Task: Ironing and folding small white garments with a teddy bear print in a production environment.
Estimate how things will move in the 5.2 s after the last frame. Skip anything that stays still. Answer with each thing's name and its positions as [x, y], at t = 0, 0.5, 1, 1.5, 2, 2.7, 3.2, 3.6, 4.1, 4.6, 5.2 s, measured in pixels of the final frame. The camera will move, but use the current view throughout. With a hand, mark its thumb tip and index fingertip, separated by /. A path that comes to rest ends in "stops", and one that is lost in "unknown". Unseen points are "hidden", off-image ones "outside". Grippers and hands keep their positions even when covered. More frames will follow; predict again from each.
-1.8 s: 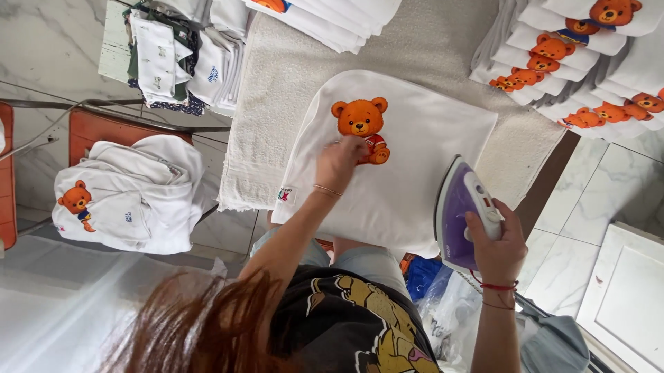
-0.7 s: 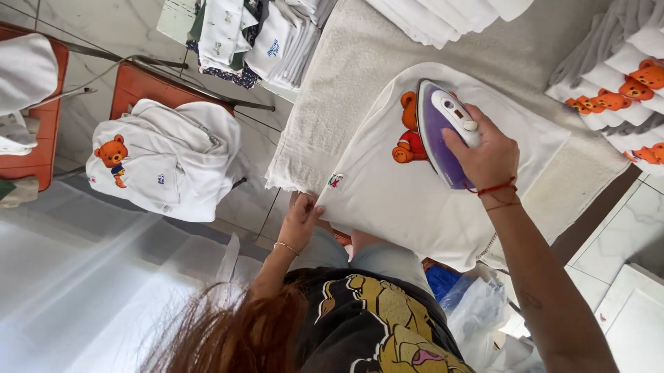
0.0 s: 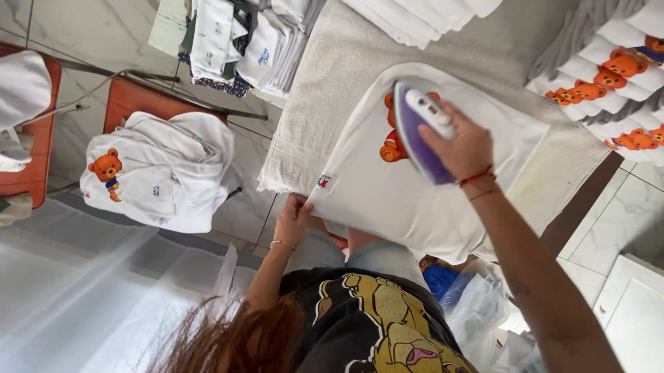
purple and white iron: [423, 130] [451, 112] [544, 188] [507, 176] [456, 200] [442, 131] [450, 219] [592, 216] [618, 229] [618, 229] [587, 222]
white blanket with red-shirted bear: [410, 176] [418, 168] [421, 163] [426, 169] [430, 165] [427, 172] [424, 168] [442, 174] [440, 175] [485, 134] [462, 141]
left hand: [310, 205]/[306, 204] [312, 207]/[308, 207] [313, 207]/[309, 207] [309, 208]/[306, 206] [309, 210]/[310, 204] [307, 209]/[309, 208] [307, 210]/[310, 208] [339, 210]/[328, 214] [396, 213]/[389, 213] [376, 164]/[364, 170] [349, 174]/[336, 174]
right hand: [414, 133]/[431, 107] [436, 120]/[453, 91] [527, 186]/[542, 169] [477, 176]/[492, 150] [416, 211]/[419, 190] [413, 137]/[426, 114] [408, 232]/[413, 207] [563, 198]/[599, 196] [469, 246]/[472, 248] [554, 215]/[571, 214] [584, 212]/[599, 208]

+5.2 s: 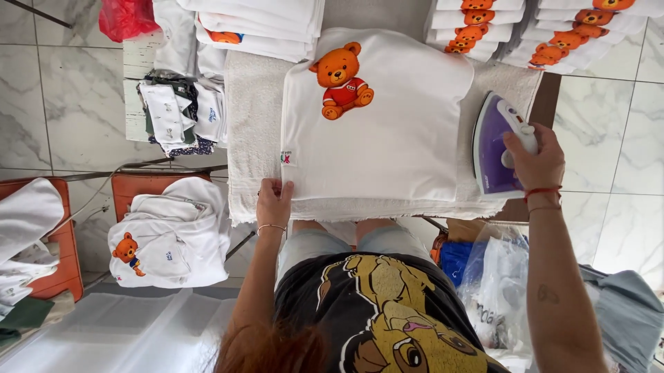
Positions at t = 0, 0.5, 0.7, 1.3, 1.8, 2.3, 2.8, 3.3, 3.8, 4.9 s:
purple and white iron: [503, 147] [399, 169] [409, 172] [342, 157] [338, 152] [302, 143] [301, 158] [434, 182] [437, 152] [508, 167]
left hand: [289, 183]/[281, 187] [288, 190]/[278, 189] [288, 189]/[276, 187] [283, 195]/[280, 193] [281, 199]/[279, 197] [240, 180]/[240, 178] [250, 157]/[250, 155] [334, 146]/[329, 118] [320, 146]/[315, 121] [277, 101]/[273, 100]
right hand: [506, 139]/[523, 130] [403, 178]/[406, 155] [415, 183]/[417, 161] [335, 163]/[347, 138] [329, 159]/[341, 134] [296, 145]/[313, 115] [295, 163]/[304, 130] [438, 175]/[458, 158] [449, 144]/[462, 122] [474, 103]/[480, 98]

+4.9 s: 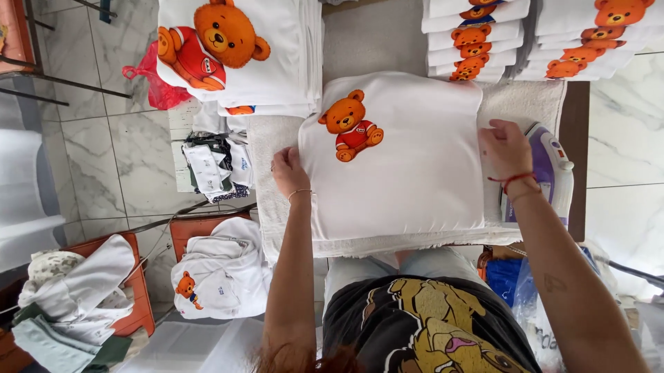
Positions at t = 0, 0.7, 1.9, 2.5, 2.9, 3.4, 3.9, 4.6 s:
white blanket with red-shirted bear: [394, 157] [402, 148] [371, 189] [371, 184] [371, 184] [343, 191] [334, 187] [366, 197]
left hand: [292, 153]/[289, 151] [287, 155]/[283, 150] [298, 199]/[286, 197] [348, 196]/[329, 171] [323, 251]/[315, 247] [343, 216]/[346, 216] [325, 231]/[330, 245] [323, 230]/[320, 229]
right hand: [483, 133]/[491, 123] [528, 134]/[543, 111] [442, 159]/[458, 151] [381, 182]/[385, 154] [384, 165]/[390, 137] [343, 168]/[345, 160] [363, 214]/[370, 204] [384, 198]/[394, 187]

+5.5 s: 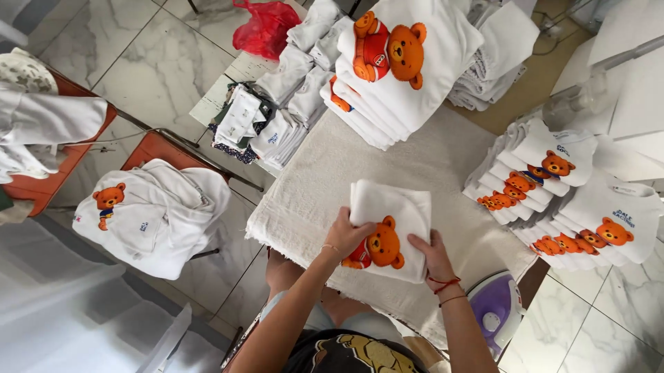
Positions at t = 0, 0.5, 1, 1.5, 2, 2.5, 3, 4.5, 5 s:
white blanket with red-shirted bear: [390, 228] [473, 143] [452, 155] [446, 153] [441, 152] stops
small white baby hat with blue text: [142, 222] [142, 222] [142, 222] [142, 222] [144, 221] [120, 187] [341, 206] [385, 233] [443, 211]
left hand: [382, 228]/[360, 218] [422, 142]/[413, 144] [299, 207]/[297, 202] [174, 242]/[172, 239] [146, 227]/[132, 245] [138, 201]/[146, 201] [310, 218]/[305, 193] [366, 224]/[364, 215] [322, 196]/[316, 188]
right hand: [404, 228]/[426, 225] [487, 145]/[523, 122] [386, 169]/[403, 142] [220, 216]/[216, 212] [226, 216]/[223, 211] [208, 203]/[216, 196] [368, 226]/[374, 223] [412, 235]/[414, 229] [425, 220]/[430, 212]

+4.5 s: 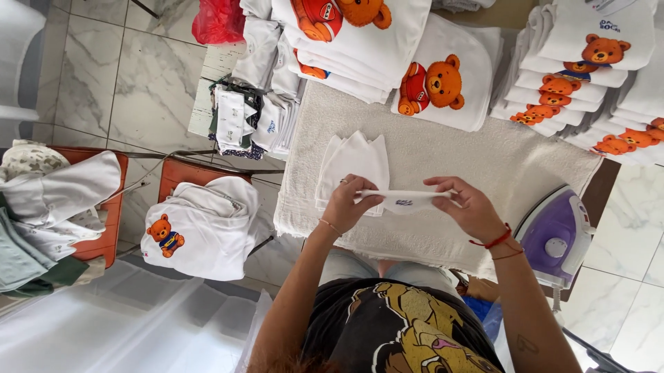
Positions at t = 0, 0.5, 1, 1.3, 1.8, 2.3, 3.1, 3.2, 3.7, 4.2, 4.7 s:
small white baby hat with blue text: [405, 201] [466, 154] [466, 154] [466, 154] hidden hidden hidden hidden hidden hidden hidden
small white baby hat with blue text: [358, 166] [358, 166] [364, 171] [413, 175] [467, 157] [465, 159] [462, 157] [462, 157] hidden hidden hidden
small white baby hat with blue text: hidden hidden hidden [353, 171] [353, 171] [353, 171] [368, 176] [381, 176] [465, 160] stops
small white baby hat with blue text: hidden hidden hidden hidden hidden hidden [353, 166] [353, 166] [353, 166] [351, 173] [437, 190]
left hand: [381, 198]/[377, 189] [332, 177]/[323, 171] [343, 173]/[334, 174] [384, 185]/[389, 169] [439, 148]/[436, 135] [398, 185]/[411, 175] [341, 175]/[333, 171] [357, 184]/[354, 169] [440, 157]/[435, 142] [335, 177]/[322, 177] [421, 188]/[413, 177]
right hand: [434, 196]/[435, 188] [449, 168]/[451, 158] [387, 178]/[393, 176] [438, 195]/[447, 165] [495, 155]/[503, 152] [443, 177]/[449, 155] [400, 186]/[403, 175] [410, 195]/[412, 177] [491, 161]/[504, 151] [370, 176]/[379, 174] [464, 191]/[464, 186]

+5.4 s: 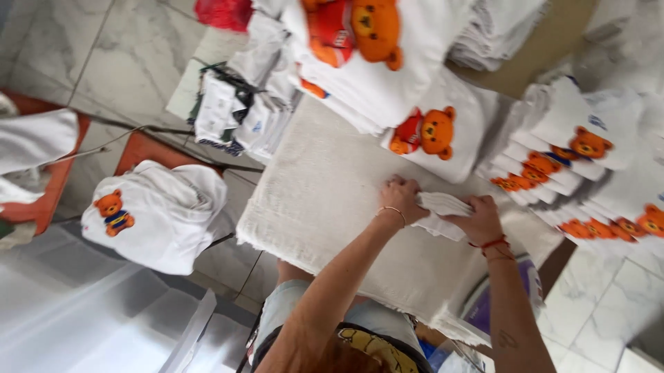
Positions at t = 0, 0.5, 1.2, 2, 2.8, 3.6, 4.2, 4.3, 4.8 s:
white blanket with blue-shirted bear: [154, 216] [154, 216] [154, 216] [139, 215] [83, 242] [79, 243] [26, 280] [21, 281] [37, 324]
small white baby hat with blue text: [443, 207] [238, 146] [237, 117] stops
left hand: [430, 213]/[415, 193] [223, 153]/[226, 155] [191, 224]/[182, 228] [166, 234]/[162, 230] [93, 293]/[97, 289] [121, 257]/[120, 257] outside outside outside
right hand: [441, 218]/[458, 204] [251, 127]/[253, 99] [192, 183]/[185, 182] [141, 218]/[150, 209] [90, 276]/[101, 271] [84, 264]/[73, 252] [110, 127]/[94, 118] [103, 130]/[87, 118] [90, 192]/[95, 188]

